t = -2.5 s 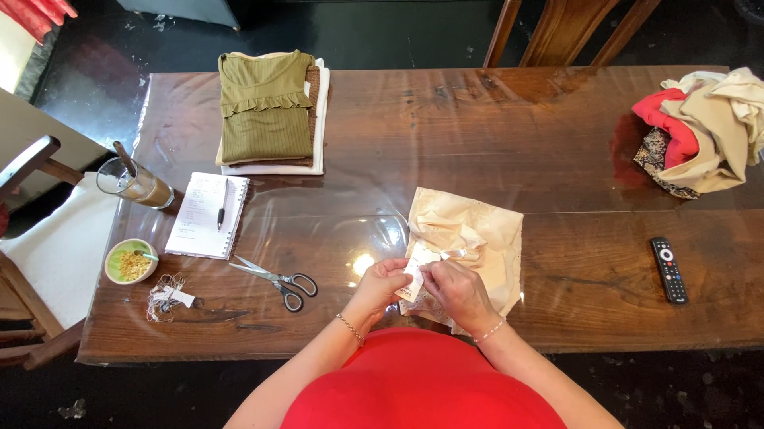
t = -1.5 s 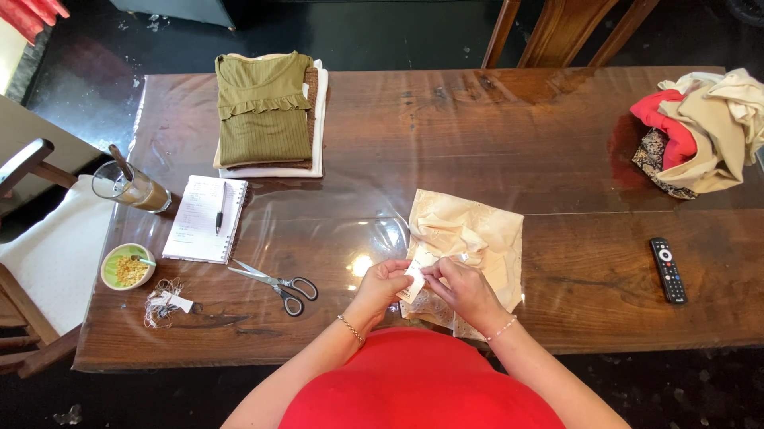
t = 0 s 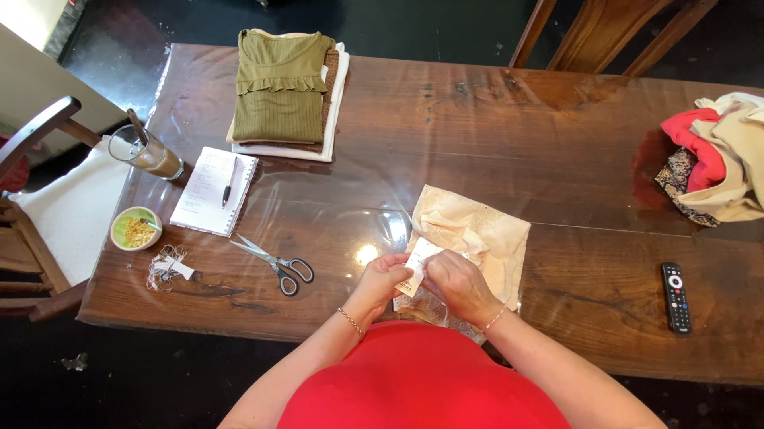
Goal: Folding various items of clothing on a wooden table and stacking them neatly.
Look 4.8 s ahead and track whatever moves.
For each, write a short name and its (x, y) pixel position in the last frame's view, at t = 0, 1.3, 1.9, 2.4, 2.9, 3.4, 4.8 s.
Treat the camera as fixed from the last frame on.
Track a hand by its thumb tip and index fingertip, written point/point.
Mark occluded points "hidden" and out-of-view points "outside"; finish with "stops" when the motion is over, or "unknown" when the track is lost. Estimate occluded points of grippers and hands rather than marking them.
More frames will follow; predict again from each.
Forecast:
left hand: (414, 273)/(412, 258) (413, 271)/(414, 255) (413, 273)/(414, 259) (411, 275)/(412, 261) (412, 272)/(405, 248) (376, 270)/(377, 273) (160, 266)/(158, 268)
right hand: (421, 273)/(435, 279) (427, 267)/(439, 263) (423, 260)/(441, 274) (433, 256)/(455, 266) (447, 241)/(467, 244) (373, 276)/(396, 279) (362, 293)/(373, 294)

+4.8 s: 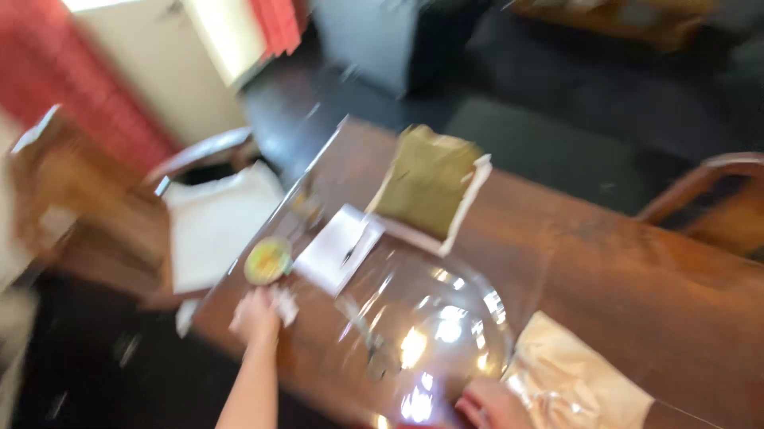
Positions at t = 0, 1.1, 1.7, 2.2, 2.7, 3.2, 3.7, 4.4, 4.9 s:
peach short-sleeved blouse: (573, 384) (573, 410) (607, 428) (589, 419) (585, 421) (585, 424) (585, 427) outside outside
left hand: (272, 296)/(267, 297) (485, 404)/(488, 377) (558, 385)/(571, 381) (556, 410)/(553, 400) outside/(560, 419) (573, 408)/(576, 390) (560, 415)/(580, 377) (559, 333)/(560, 343) (574, 288)/(584, 291)
right hand: (460, 401)/(470, 407) outside/(563, 410) outside outside outside outside/(583, 419) outside outside outside

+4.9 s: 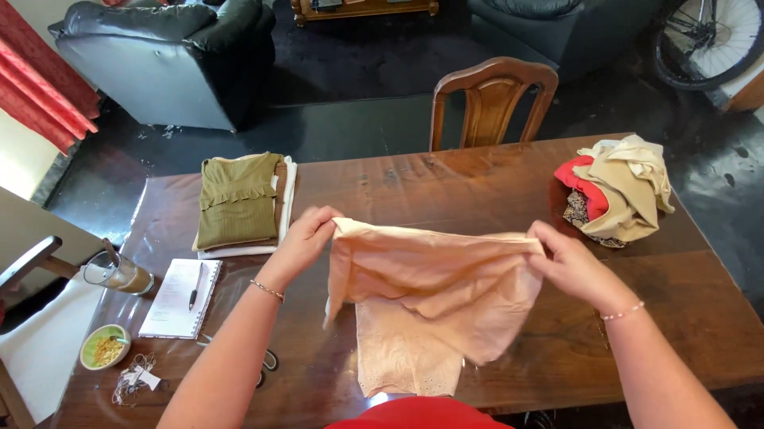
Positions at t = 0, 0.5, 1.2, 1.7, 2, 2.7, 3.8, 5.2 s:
peach short-sleeved blouse: (427, 292) (437, 291) (409, 139) (554, 226) (521, 206) (440, 269) (423, 280) (421, 259)
left hand: (335, 224)/(345, 223) (357, 260)/(328, 231) (209, 74)/(223, 53) (499, 311)/(527, 264) (453, 332)/(468, 293) (332, 393)/(341, 349) (379, 396)/(372, 382) (357, 298)/(359, 295)
right hand: (528, 264)/(537, 260) (523, 301)/(500, 258) (669, 31)/(651, 21) (687, 83)/(676, 81) outside (348, 206)/(340, 206) (551, 342)/(561, 351) (528, 288)/(529, 283)

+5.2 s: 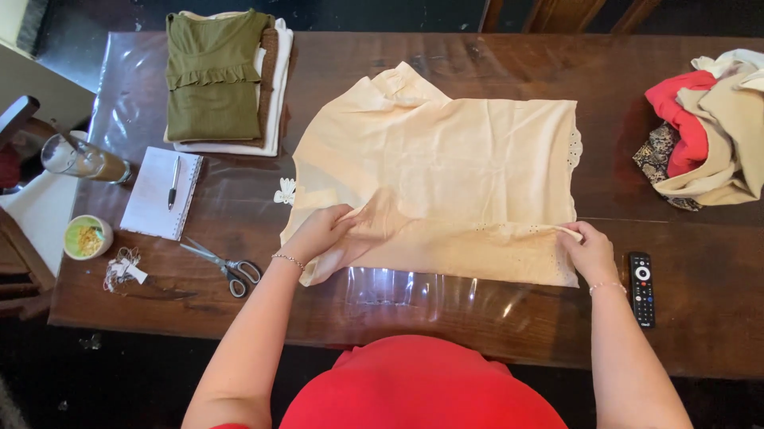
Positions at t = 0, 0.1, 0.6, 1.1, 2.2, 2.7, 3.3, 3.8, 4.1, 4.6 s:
peach short-sleeved blouse: (436, 185) (437, 183) (432, 178) (432, 185) (458, 228) (450, 224) (447, 225) (447, 219) stops
left hand: (352, 224)/(356, 219) (347, 218)/(354, 213) (338, 212)/(318, 191) (295, 269)/(294, 260) (307, 302)/(295, 295) (352, 302)/(350, 297) (366, 292)/(354, 293) (364, 291)/(349, 262) (364, 291)/(353, 261) (385, 241)/(388, 216)
right hand: (557, 236)/(560, 229) (562, 233)/(565, 227) (555, 220)/(574, 215) (558, 266)/(569, 266) (588, 316)/(607, 314) (465, 263)/(472, 251) (351, 220)/(357, 215) (376, 200)/(384, 197) (375, 201)/(380, 195) (420, 228)/(419, 216)

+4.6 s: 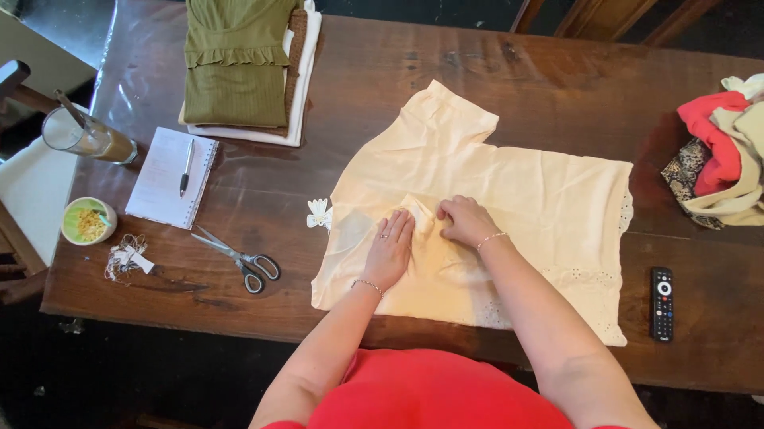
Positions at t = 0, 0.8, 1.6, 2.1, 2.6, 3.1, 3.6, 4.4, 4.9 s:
peach short-sleeved blouse: (477, 226) (475, 226) (482, 230) (482, 226) (483, 232) (486, 234) (507, 239) (487, 264) (482, 263)
left hand: (408, 244)/(413, 219) (423, 249)/(424, 220) (427, 263)/(425, 235) (425, 235)/(420, 212) (413, 119)/(394, 110) (415, 114)/(407, 109) (396, 161)/(398, 154) (406, 305)/(415, 302) (378, 313)/(394, 309)
right hand: (444, 233)/(443, 220) (458, 235)/(461, 233) (443, 268)/(436, 259) (465, 264)/(463, 254) (613, 170)/(615, 154) (591, 178)/(604, 178) (660, 210)/(661, 213) (615, 297)/(611, 294) (618, 299)/(601, 299)

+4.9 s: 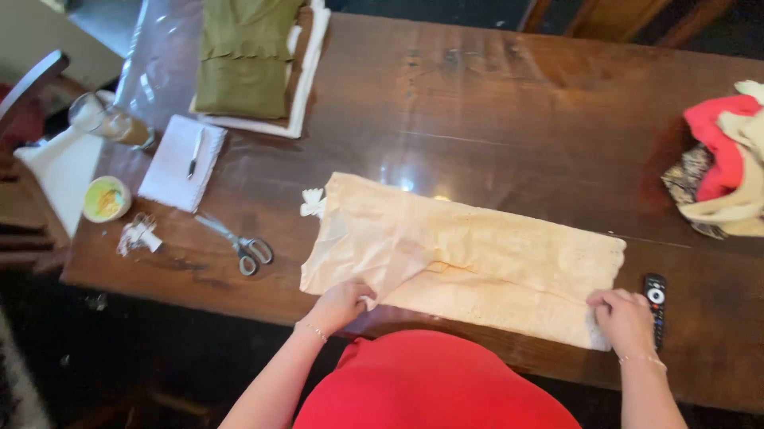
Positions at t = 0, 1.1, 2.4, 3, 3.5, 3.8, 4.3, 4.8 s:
peach short-sleeved blouse: (466, 262) (455, 265) (460, 259) (463, 259) (464, 258) (467, 258) (464, 259) (441, 261)
left hand: (358, 303)/(374, 301) (355, 189)/(356, 185) (403, 251)/(403, 222) (410, 317)/(416, 280) (366, 306)/(370, 283) (318, 298)/(319, 291) (315, 284)/(311, 290) (378, 268)/(382, 256)
right hand: (605, 308)/(588, 307) (595, 243)/(607, 224) (433, 292)/(429, 289) (443, 283)/(442, 269) (443, 289)/(438, 273) (441, 296)/(434, 277) (558, 307)/(568, 295) (580, 297)/(608, 305)

